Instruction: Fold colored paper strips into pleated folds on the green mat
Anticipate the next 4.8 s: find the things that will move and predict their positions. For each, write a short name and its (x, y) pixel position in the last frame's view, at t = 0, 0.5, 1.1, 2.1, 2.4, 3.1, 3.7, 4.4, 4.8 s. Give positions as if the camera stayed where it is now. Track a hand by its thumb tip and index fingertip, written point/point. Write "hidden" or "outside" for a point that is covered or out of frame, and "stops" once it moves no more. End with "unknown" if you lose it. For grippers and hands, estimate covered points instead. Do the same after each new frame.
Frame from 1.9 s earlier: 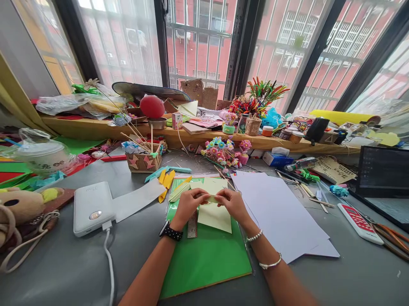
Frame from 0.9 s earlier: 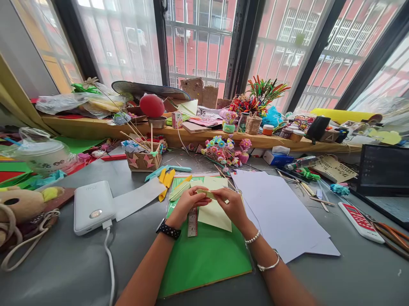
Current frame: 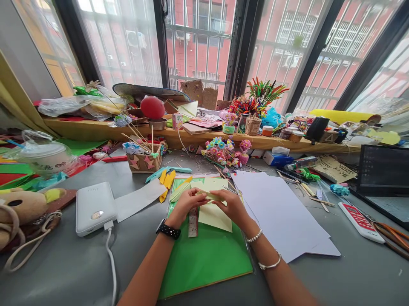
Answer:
left hand: (209, 195)/(205, 196) (212, 196)/(211, 190) (210, 193)/(210, 194) (209, 193)/(209, 190) (210, 192)/(210, 189) (213, 195)/(214, 198) (215, 204)/(216, 208) (215, 199)/(211, 198) (215, 197)/(215, 205)
right hand: (213, 202)/(208, 193) (214, 198)/(214, 191) (217, 195)/(218, 195) (219, 192)/(218, 187) (220, 190)/(218, 191) (222, 189)/(220, 191) (219, 193)/(216, 196) stops

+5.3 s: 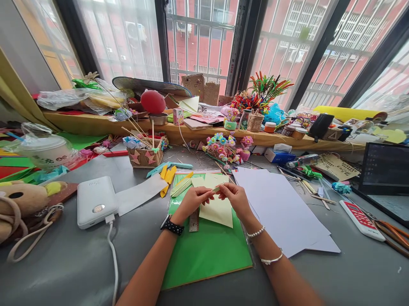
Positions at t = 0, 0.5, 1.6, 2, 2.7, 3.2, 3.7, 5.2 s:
narrow folded pale yellow paper strip: (215, 191) (215, 191) (206, 186) (208, 189) (210, 189) (208, 192) (213, 192) (211, 188)
left hand: (215, 193)/(215, 201) (215, 193)/(214, 202) (206, 185)/(209, 180) (210, 186)/(215, 188) (214, 191)/(216, 192) (210, 185)/(206, 192) (212, 192)/(212, 191) (204, 187)/(203, 190)
right hand: (221, 186)/(216, 189) (221, 185)/(215, 188) (215, 193)/(213, 198) (213, 196)/(211, 200) (213, 195)/(212, 202) (212, 195)/(209, 195) (217, 192)/(216, 194) (219, 186)/(218, 188)

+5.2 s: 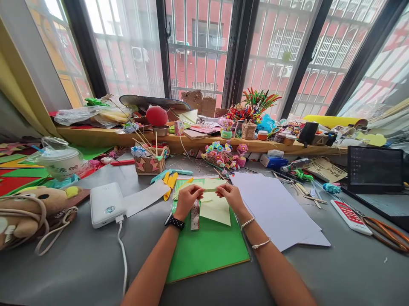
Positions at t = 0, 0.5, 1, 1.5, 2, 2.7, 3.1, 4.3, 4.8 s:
left hand: (204, 188)/(203, 192) (208, 192)/(207, 193) (205, 188)/(204, 187) (209, 194)/(208, 198) (210, 193)/(209, 198) (208, 190)/(209, 192) (209, 192)/(207, 195) (209, 193)/(209, 190) (206, 190)/(206, 186)
right hand: (217, 187)/(216, 190) (217, 189)/(216, 192) (217, 189)/(216, 187) (215, 192)/(216, 197) (215, 192)/(214, 195) (216, 192)/(215, 191) (218, 191)/(216, 190) (215, 194)/(214, 193) (212, 196)/(211, 200)

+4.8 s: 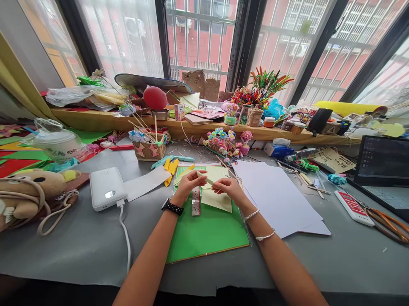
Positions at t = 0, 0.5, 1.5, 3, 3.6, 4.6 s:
right hand: (214, 184)/(212, 188) (211, 194)/(210, 196) (211, 191)/(207, 195) (221, 175)/(219, 180) (222, 175)/(219, 177) (224, 172)/(220, 175)

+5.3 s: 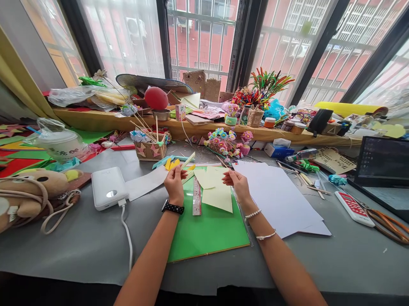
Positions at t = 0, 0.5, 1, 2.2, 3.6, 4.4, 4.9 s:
narrow folded pale yellow paper strip: (187, 162) (186, 161) (187, 177) stops
small pale yellow paper piece: (205, 178) (205, 178) (205, 178) (215, 177) (208, 177) (211, 184) (213, 187)
left hand: (179, 166)/(182, 165) (178, 165)/(179, 162) (204, 175)/(202, 169) (205, 179)/(209, 179) (210, 177)/(210, 185) (207, 174)/(212, 177) (210, 178)/(214, 178)
right hand: (230, 170)/(224, 175) (227, 172)/(223, 177) (226, 172)/(221, 178) (223, 174)/(221, 178) (219, 186)/(209, 170) (218, 178)/(213, 175) (212, 187)/(210, 186)

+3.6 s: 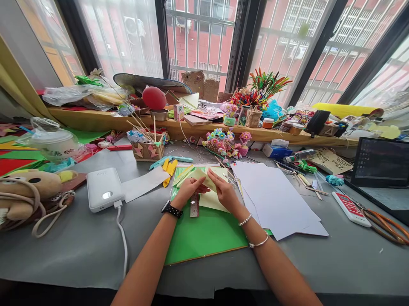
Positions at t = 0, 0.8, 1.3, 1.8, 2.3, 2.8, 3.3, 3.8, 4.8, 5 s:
small pale yellow paper piece: (206, 178) (209, 185) (210, 188) (211, 185) (212, 196) (212, 196) (213, 197) stops
left hand: (207, 177)/(208, 186) (204, 175)/(210, 178) (208, 179)/(212, 179) (208, 181)/(206, 184) (213, 191)/(209, 193) (212, 189)/(210, 190) (213, 188)/(210, 190) (213, 189)/(210, 193) stops
right hand: (217, 187)/(207, 171) (215, 179)/(211, 176) (210, 188)/(208, 187) (211, 186)/(211, 187) (213, 184)/(212, 186) (212, 185)/(213, 187) (212, 186)/(213, 185) (213, 183)/(211, 186) stops

